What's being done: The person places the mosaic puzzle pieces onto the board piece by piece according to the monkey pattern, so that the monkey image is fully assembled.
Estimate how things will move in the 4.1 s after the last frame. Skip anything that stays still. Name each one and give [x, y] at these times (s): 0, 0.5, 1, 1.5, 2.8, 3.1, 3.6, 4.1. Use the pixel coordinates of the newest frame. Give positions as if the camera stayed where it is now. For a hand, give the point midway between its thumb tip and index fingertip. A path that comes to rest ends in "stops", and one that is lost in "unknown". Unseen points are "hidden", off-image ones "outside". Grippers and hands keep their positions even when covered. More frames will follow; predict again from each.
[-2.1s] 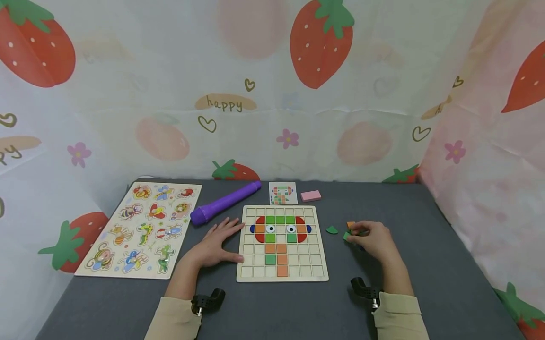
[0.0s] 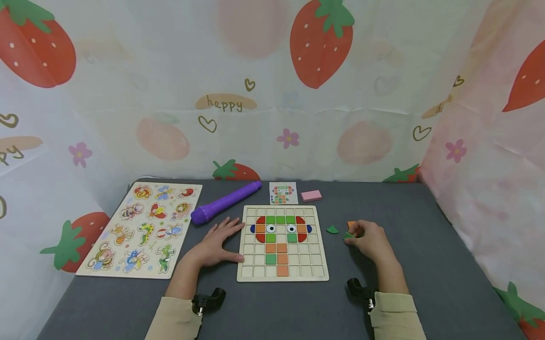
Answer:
dark green square tile: [348, 235] [346, 232] [336, 231] [321, 231] [278, 254] [272, 260] [269, 269] [270, 269]
right hand: [339, 233] [339, 231] [329, 226] [316, 227] [276, 248] [270, 254] [267, 261] [267, 262]

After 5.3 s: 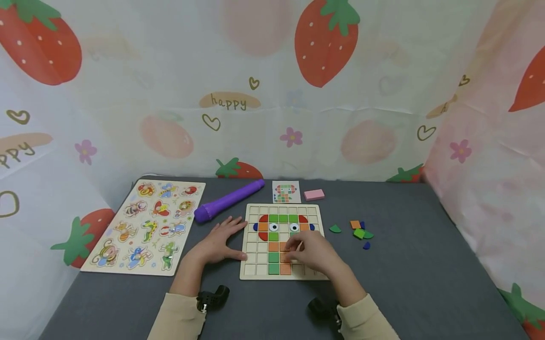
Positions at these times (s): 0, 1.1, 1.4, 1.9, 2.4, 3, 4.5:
green quarter-circle tile: [335, 229] [335, 229] [335, 229] [335, 229] [324, 234] [301, 247] [296, 258]
right hand: [281, 248] [333, 222] [325, 224] [327, 224] [317, 227] [297, 241] [292, 248]

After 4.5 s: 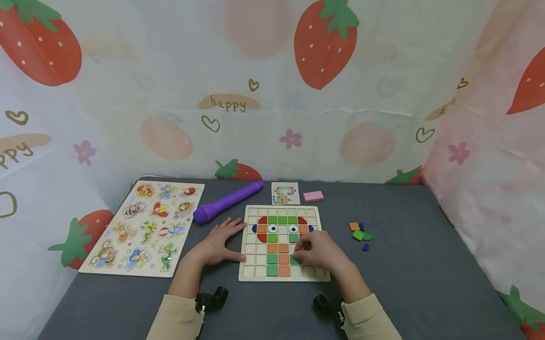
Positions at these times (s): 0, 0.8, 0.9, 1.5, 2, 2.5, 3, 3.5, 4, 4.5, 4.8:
light green square tile: [359, 235] [359, 235] [359, 235] [359, 235] [357, 234] [342, 229] [320, 228] [288, 238] [266, 252] [261, 259] [260, 259]
right hand: [291, 249] [339, 225] [344, 224] [350, 230] [350, 233] [336, 223] [314, 222] [285, 233] [265, 245] [259, 250] [259, 251]

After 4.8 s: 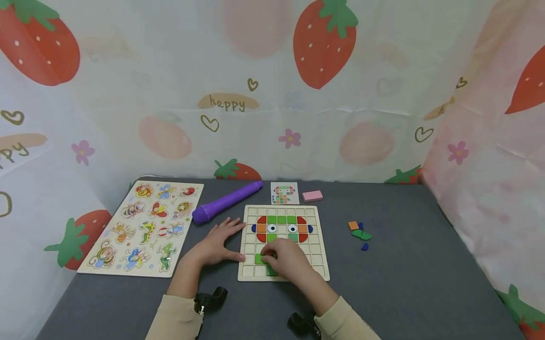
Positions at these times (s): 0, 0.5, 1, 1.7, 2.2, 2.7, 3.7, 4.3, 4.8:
green quarter-circle tile: [358, 233] [358, 233] [358, 233] [358, 233] [358, 233] [357, 233] [358, 234] [346, 232] [303, 227]
right hand: [258, 251] [273, 237] [307, 220] [342, 221] [348, 228] [349, 229] [348, 230] [337, 227] [301, 221]

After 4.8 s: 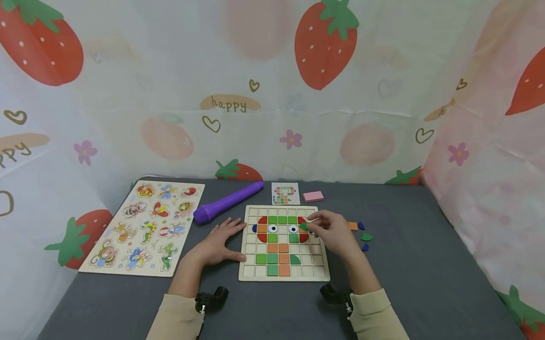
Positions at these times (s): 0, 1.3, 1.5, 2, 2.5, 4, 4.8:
green quarter-circle tile: [304, 227] [261, 249] stops
right hand: [302, 221] [260, 241] [259, 242] [263, 238] [302, 216] [344, 228] [336, 222]

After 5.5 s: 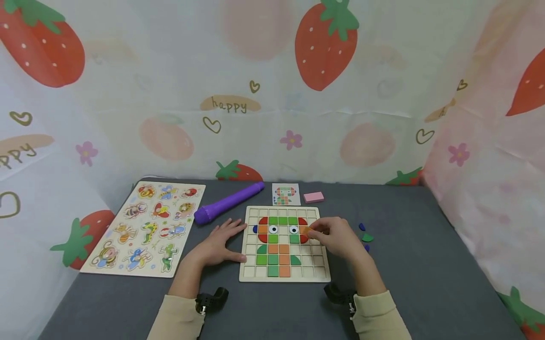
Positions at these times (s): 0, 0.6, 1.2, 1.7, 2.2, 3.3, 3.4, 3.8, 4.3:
orange square tile: [307, 232] [272, 252] [261, 268] stops
right hand: [302, 228] [269, 247] [259, 260] [259, 262] [282, 242] [346, 223] [350, 224] [355, 231] [356, 233]

